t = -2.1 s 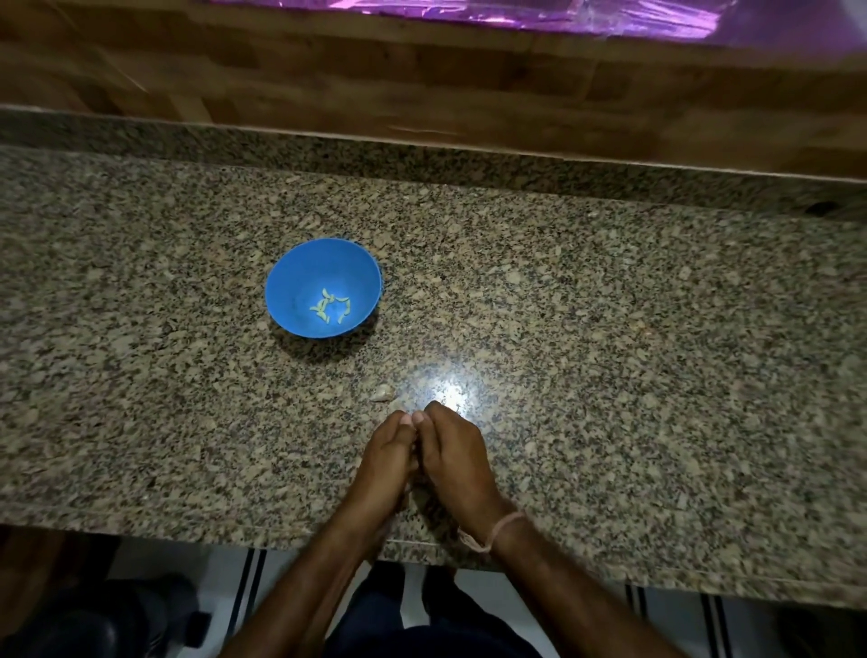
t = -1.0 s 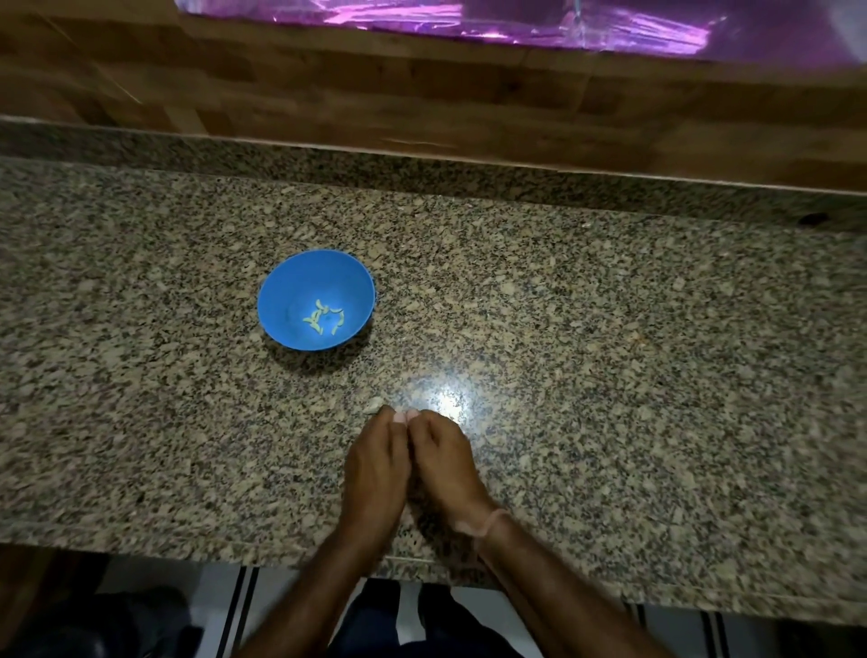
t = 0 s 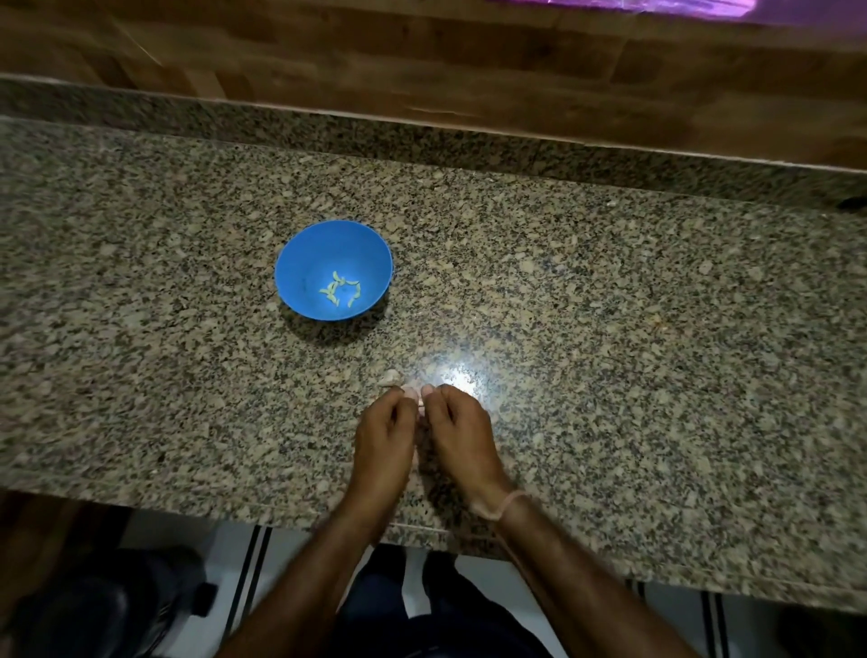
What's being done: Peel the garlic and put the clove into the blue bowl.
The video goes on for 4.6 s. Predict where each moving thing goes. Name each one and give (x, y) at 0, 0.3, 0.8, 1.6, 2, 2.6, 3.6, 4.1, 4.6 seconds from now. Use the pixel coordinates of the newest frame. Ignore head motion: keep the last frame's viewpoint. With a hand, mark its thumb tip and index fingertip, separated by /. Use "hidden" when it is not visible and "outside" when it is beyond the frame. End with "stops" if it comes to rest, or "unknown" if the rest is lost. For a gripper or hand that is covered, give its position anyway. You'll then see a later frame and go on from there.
garlic clove: (419, 397) (412, 408) (415, 415) (416, 412) (414, 410) (417, 409) (413, 413) (402, 413) (406, 417)
left hand: (409, 392)/(416, 418) (400, 395)/(413, 423) (407, 406)/(414, 426) (406, 402)/(410, 423) (405, 404)/(414, 418) (409, 403)/(423, 415) (404, 412)/(412, 406) (390, 402)/(398, 419) (396, 408)/(400, 422)
right hand: (424, 390)/(430, 423) (424, 406)/(421, 409) (427, 415)/(423, 420) (423, 417)/(422, 423) (424, 410)/(422, 412) (425, 408)/(421, 411) (421, 410)/(417, 410) (420, 416)/(412, 406) (413, 413)/(410, 421)

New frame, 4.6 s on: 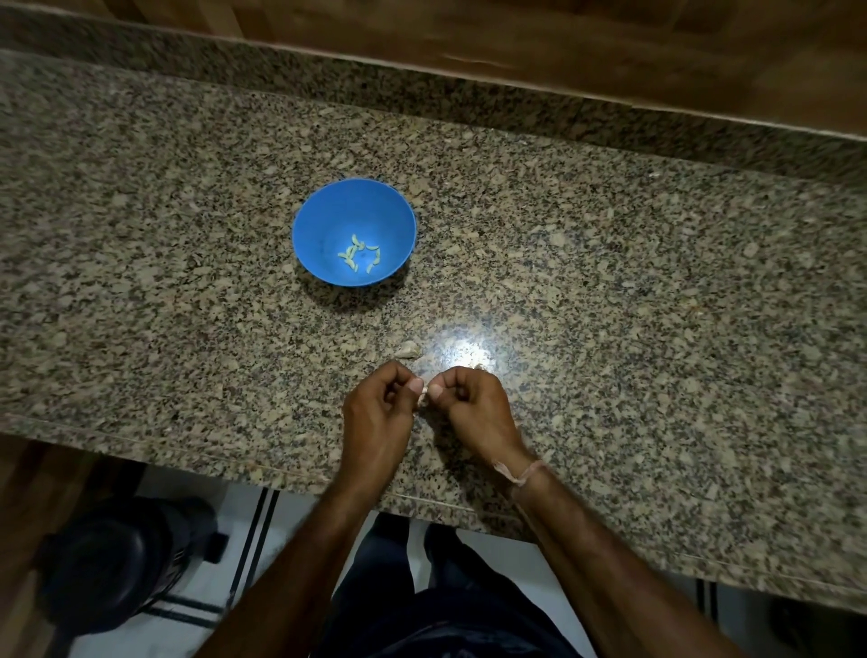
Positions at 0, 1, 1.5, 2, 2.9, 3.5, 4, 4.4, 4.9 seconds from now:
garlic clove: (424, 391) (422, 379) (419, 380) (414, 373) (405, 363) (420, 366) (433, 372) (441, 379) (446, 390)
left hand: (415, 381)/(418, 396) (407, 373)/(419, 380) (412, 371)/(414, 385) (410, 368)/(410, 390) (398, 353)/(406, 375) (418, 363)/(425, 375) (431, 369)/(438, 373) (439, 376)/(449, 382) (443, 381)/(442, 373)
right hand: (431, 387)/(428, 395) (433, 379)/(430, 385) (424, 377)/(425, 383) (422, 370)/(419, 396) (413, 372)/(409, 364) (427, 370)/(422, 354) (442, 375)/(437, 362) (449, 381)/(443, 367) (453, 386)/(449, 378)

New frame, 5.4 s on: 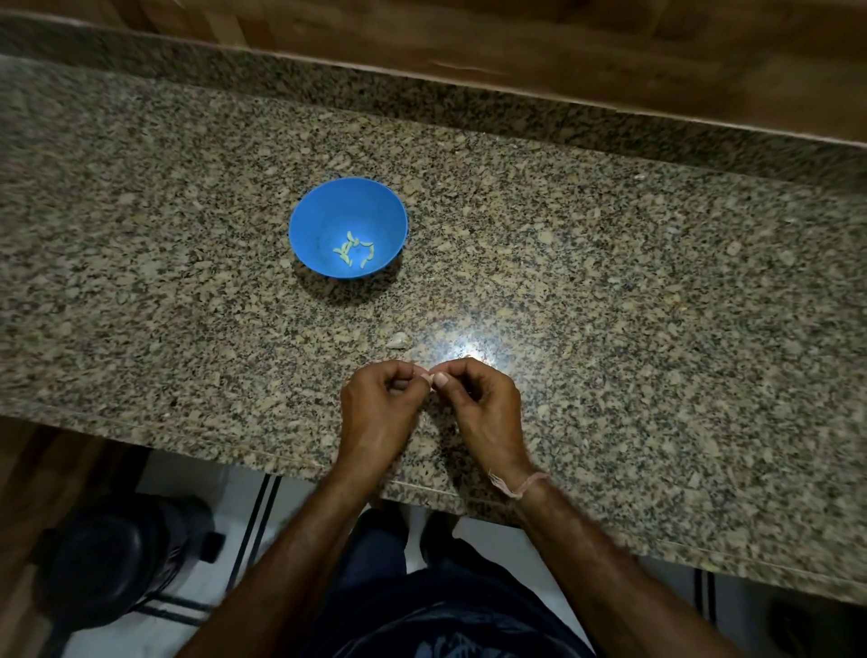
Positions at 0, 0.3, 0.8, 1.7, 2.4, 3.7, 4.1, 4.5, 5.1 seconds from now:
garlic clove: (432, 379) (425, 372) (402, 368) (414, 362) (421, 362) (411, 364) (425, 367) (424, 365) (404, 361)
left hand: (427, 374)/(428, 376) (418, 370)/(423, 371) (396, 368)/(398, 371) (404, 357)/(408, 356) (417, 362)/(417, 355) (400, 357)/(417, 349) (413, 362)/(420, 356) (416, 366)/(418, 360) (396, 351)/(411, 348)
right hand: (441, 376)/(434, 373) (431, 372)/(426, 357) (401, 374)/(404, 365) (417, 363)/(415, 349) (423, 365)/(428, 351) (438, 364)/(436, 359) (437, 367)/(434, 360) (430, 365)/(431, 356) (438, 366)/(438, 365)

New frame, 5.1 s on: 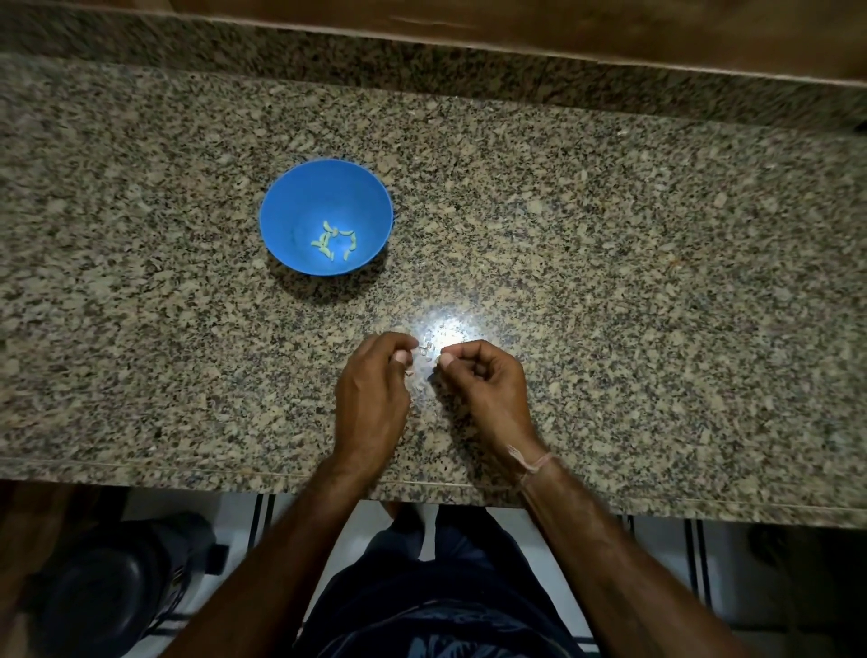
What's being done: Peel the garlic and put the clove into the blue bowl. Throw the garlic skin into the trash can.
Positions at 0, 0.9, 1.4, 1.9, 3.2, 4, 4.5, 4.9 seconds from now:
garlic clove: (408, 357) (339, 383) (339, 383) (339, 383) (339, 383) hidden hidden hidden
garlic skin scraps: hidden (424, 354) (426, 364) (406, 379) (365, 420) outside outside (70, 609)
left hand: (400, 349)/(416, 343) (414, 396)/(404, 370) (409, 373)/(417, 375) (390, 387)/(397, 392) (353, 425)/(352, 435) outside outside (48, 657)/(51, 651)
right hand: (446, 359)/(445, 358) (452, 371)/(445, 352) (481, 374)/(473, 345) (433, 369)/(420, 347) (401, 398)/(392, 411) outside outside (89, 595)/(66, 612)

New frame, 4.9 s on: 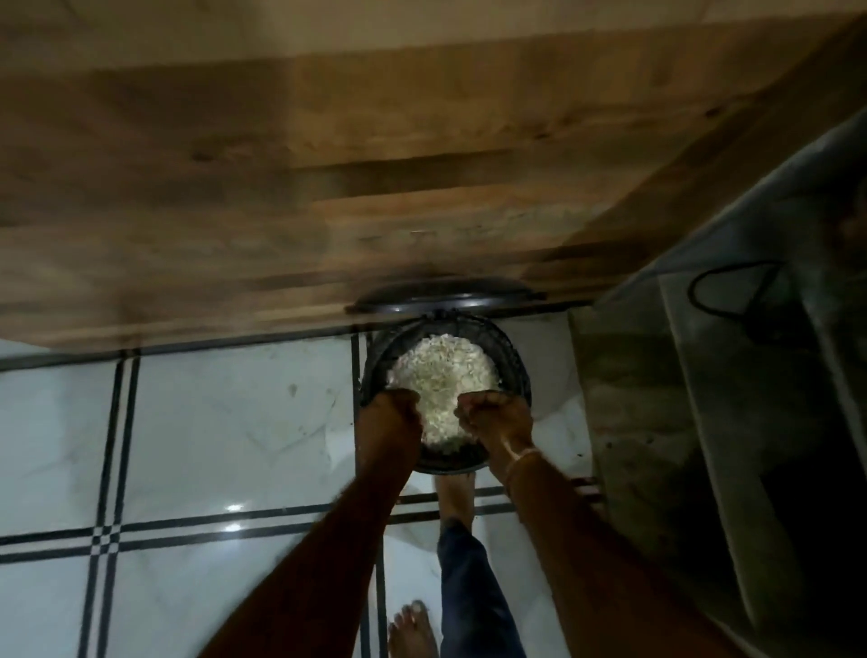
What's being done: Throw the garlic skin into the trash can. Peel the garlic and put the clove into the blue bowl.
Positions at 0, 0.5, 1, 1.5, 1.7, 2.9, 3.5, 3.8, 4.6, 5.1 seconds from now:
garlic skin scraps: (462, 408) (458, 387) hidden hidden hidden hidden hidden hidden hidden hidden
left hand: (413, 414)/(415, 409) (431, 390)/(421, 393) (484, 367)/(498, 367) unknown
right hand: (473, 416)/(456, 403) (457, 393)/(451, 385) (472, 401)/(462, 385) unknown

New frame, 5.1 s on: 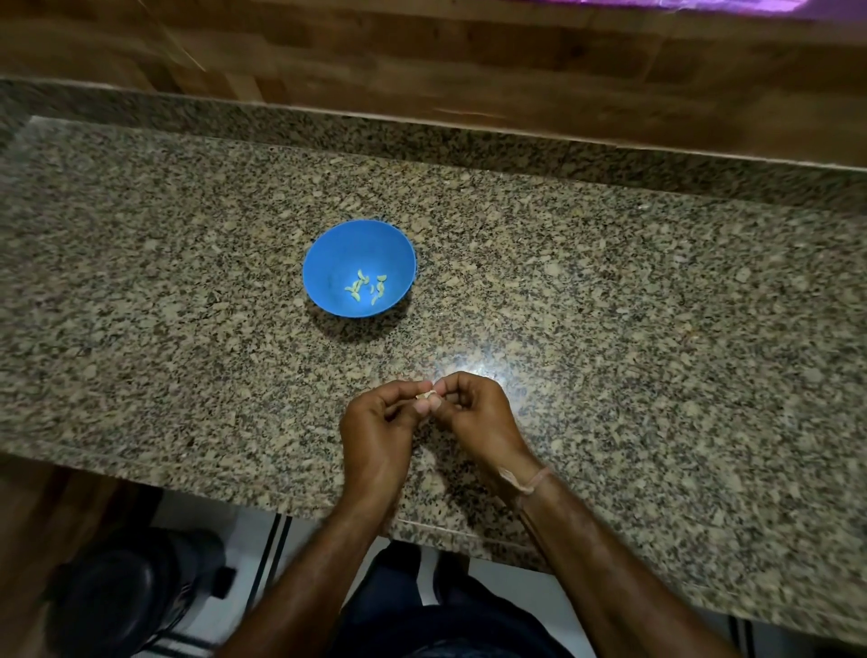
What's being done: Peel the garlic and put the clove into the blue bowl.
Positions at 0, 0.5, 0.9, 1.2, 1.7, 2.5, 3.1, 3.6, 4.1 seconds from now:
unpeeled garlic chunk: (427, 395) (420, 396) (419, 399) (419, 397) (419, 402) (412, 394) (432, 377) stops
small garlic clove: hidden hidden hidden hidden hidden (436, 402) (449, 439) stops
left hand: (428, 402)/(430, 384) (418, 401)/(420, 385) (415, 400)/(416, 388) (414, 399)/(413, 388) (414, 403)/(413, 393) (410, 388)/(410, 382) (412, 440)/(406, 417) (413, 442)/(408, 424) (438, 436)/(438, 442)
right hand: (422, 401)/(430, 398) (421, 400)/(422, 400) (417, 404)/(414, 406) (413, 401)/(413, 403) (415, 407)/(409, 406) (440, 400)/(436, 407) (451, 439)/(448, 443) (460, 450)/(447, 450) (448, 448)/(443, 448)

